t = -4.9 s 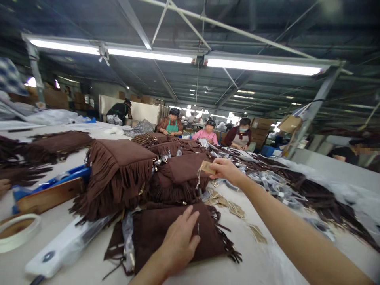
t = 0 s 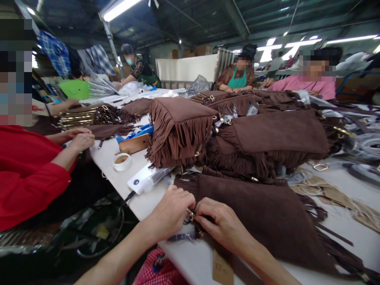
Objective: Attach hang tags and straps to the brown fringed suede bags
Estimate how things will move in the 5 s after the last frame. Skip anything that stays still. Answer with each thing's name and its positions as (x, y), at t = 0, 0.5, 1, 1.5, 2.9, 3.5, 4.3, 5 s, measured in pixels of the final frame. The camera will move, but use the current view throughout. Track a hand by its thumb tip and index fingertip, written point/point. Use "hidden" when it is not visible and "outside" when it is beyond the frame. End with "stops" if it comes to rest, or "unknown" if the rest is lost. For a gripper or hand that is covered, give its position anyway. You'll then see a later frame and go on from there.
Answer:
kraft paper hang tag with string: (223, 268) (220, 265) (220, 264) (220, 259) (214, 254) (213, 258) (193, 219) (193, 222)
left hand: (184, 209)/(190, 212) (192, 206)/(196, 210) (182, 220)/(187, 225) (183, 219)/(185, 227) (189, 213)/(187, 219) (183, 208)/(178, 212) (178, 206)/(178, 212) (190, 220)/(195, 203)
right hand: (198, 217)/(198, 224) (196, 217)/(196, 223) (194, 214)/(198, 220) (200, 214)/(199, 217) (192, 206)/(191, 214) (217, 250)/(201, 247) (202, 215)/(198, 210) (191, 214)/(194, 220)

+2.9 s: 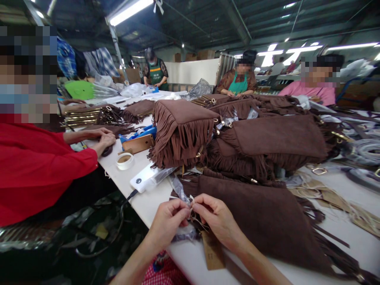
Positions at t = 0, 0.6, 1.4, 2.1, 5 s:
kraft paper hang tag with string: (213, 251) (212, 254) (194, 216) (194, 220) hidden
brown fringed suede bag: (276, 139) (276, 139) (276, 139) (276, 139) (269, 129)
left hand: (190, 211)/(188, 217) (184, 206)/(179, 210) (180, 203)/(179, 210) (190, 218)/(195, 202) unknown
right hand: (193, 204)/(192, 212) (216, 248)/(201, 244) (202, 212)/(199, 208) (192, 211)/(195, 218) (260, 155)/(248, 134)

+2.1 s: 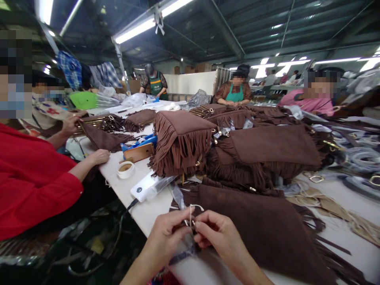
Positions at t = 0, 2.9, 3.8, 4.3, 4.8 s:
brown fringed suede bag: (270, 146) (265, 138) (299, 178) (226, 204) (227, 204)
right hand: (192, 220)/(196, 228) (258, 164)/(246, 143) (342, 137)/(308, 136) unknown

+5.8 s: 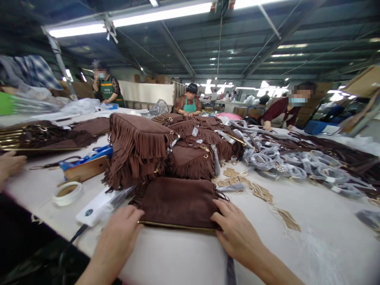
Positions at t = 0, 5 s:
brown fringed suede bag: (178, 203) (167, 204)
left hand: (136, 224)/(141, 224) (179, 197)/(188, 192)

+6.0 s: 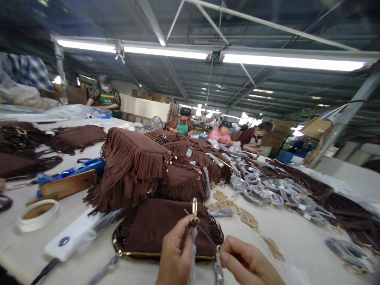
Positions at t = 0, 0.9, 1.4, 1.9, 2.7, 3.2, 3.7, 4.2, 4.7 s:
brown fringed suede bag: (168, 230) (168, 230) (177, 232) (185, 230) (186, 230) (169, 228) stops
coiled strap in plastic wrap: (191, 261) outside outside outside outside outside stops
left hand: (197, 231)/(196, 218) (204, 214)/(211, 225) (146, 227)/(147, 238) (150, 216)/(150, 226) (138, 223)/(148, 220) (168, 248)/(175, 242) (195, 247)/(208, 237) (197, 236)/(207, 232) (199, 236)/(203, 235)
right hand: (215, 249)/(226, 266) (202, 230)/(199, 237) (195, 262)/(201, 275) (165, 250)/(161, 258) (168, 256)/(166, 266) (188, 226)/(193, 235) (213, 245)/(216, 257) (213, 238)/(214, 245) (212, 236)/(214, 243)

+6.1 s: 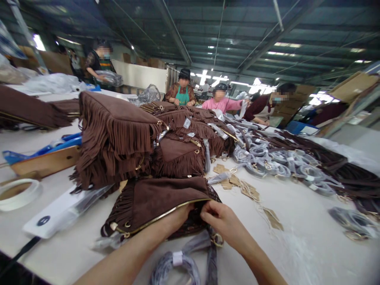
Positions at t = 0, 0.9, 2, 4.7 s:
brown fringed suede bag: (163, 204) (158, 201) (158, 201) (169, 214)
right hand: (202, 214)/(204, 220) (203, 201)/(203, 206) (200, 204)/(199, 211) (147, 272)/(134, 269)

